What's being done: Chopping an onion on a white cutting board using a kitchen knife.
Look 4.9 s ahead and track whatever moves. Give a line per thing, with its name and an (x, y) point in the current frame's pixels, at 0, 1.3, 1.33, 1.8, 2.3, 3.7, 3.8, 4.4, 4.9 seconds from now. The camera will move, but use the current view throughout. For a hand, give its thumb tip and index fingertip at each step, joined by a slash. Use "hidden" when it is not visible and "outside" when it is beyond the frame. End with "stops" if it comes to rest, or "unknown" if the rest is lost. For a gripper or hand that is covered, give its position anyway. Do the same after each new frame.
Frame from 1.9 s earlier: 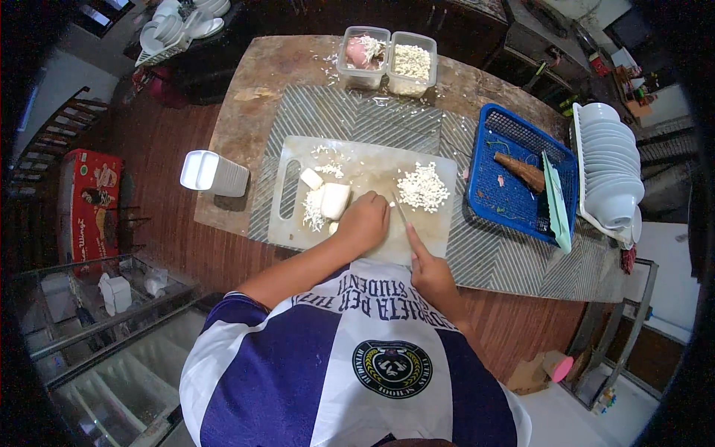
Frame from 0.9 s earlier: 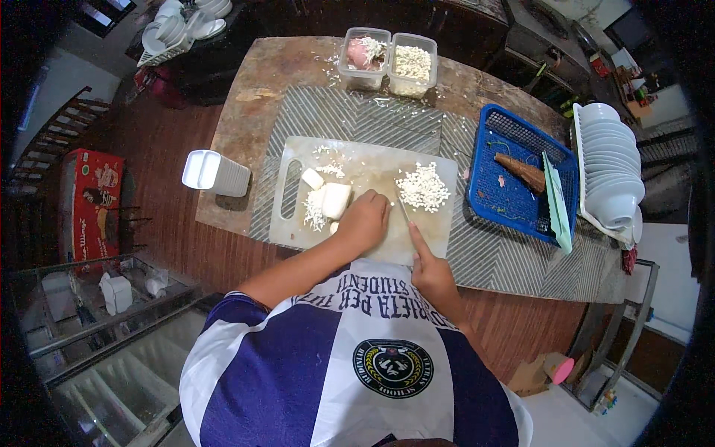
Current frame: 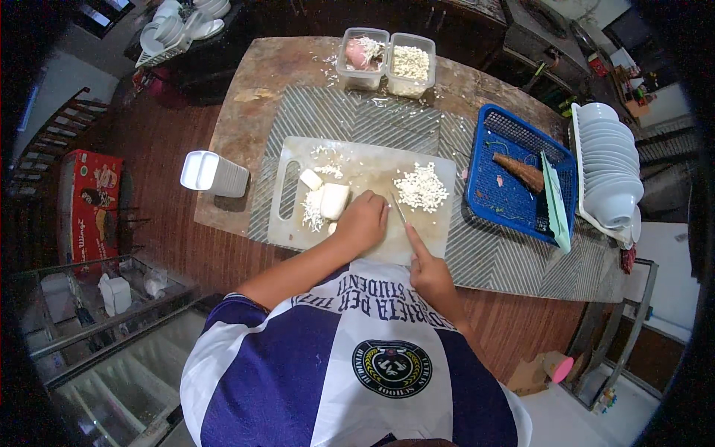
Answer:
left hand: (386, 210)/(381, 207) (373, 216)/(375, 209) (373, 218)/(375, 212) (377, 219)/(376, 214) (384, 209)/(381, 202) stops

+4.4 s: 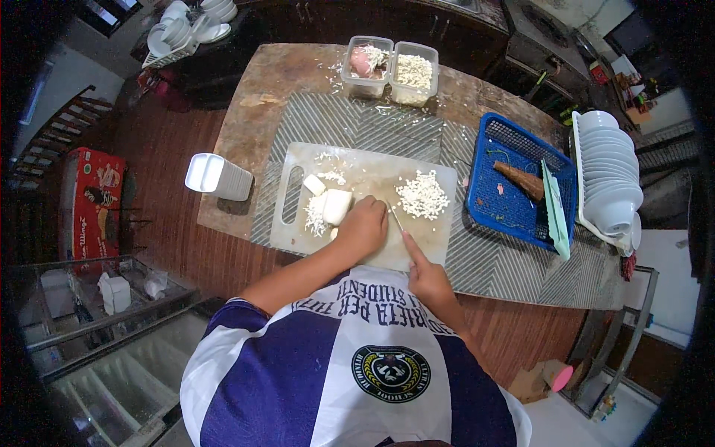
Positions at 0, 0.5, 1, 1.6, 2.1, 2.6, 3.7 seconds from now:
kitchen knife: (399, 226) (404, 222) (399, 227) (400, 226) (403, 224) (392, 228) (425, 219)
right hand: (412, 267)/(408, 233) (413, 267)/(410, 230) (412, 270)/(407, 235) (412, 267)/(409, 233) (413, 266)/(410, 232) (411, 265)/(403, 233) (439, 234)/(446, 232)

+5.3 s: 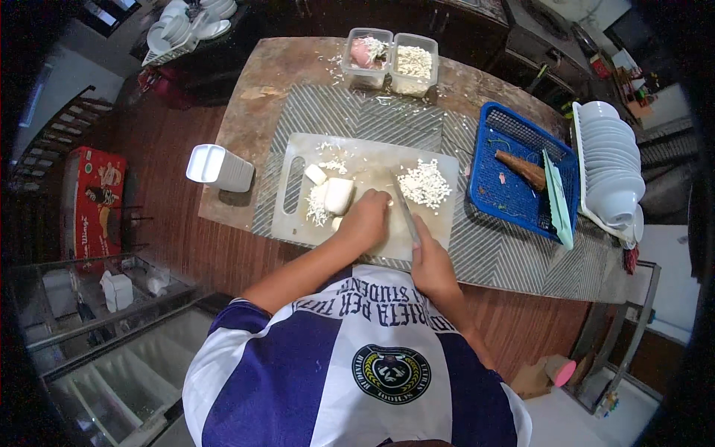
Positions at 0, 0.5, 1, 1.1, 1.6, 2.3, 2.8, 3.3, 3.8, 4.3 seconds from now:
right hand: (416, 247)/(419, 217) (413, 258)/(410, 218) (409, 262)/(405, 218) (409, 262)/(404, 217) (413, 257)/(410, 217) (417, 253)/(415, 213) (414, 258)/(407, 218) stops

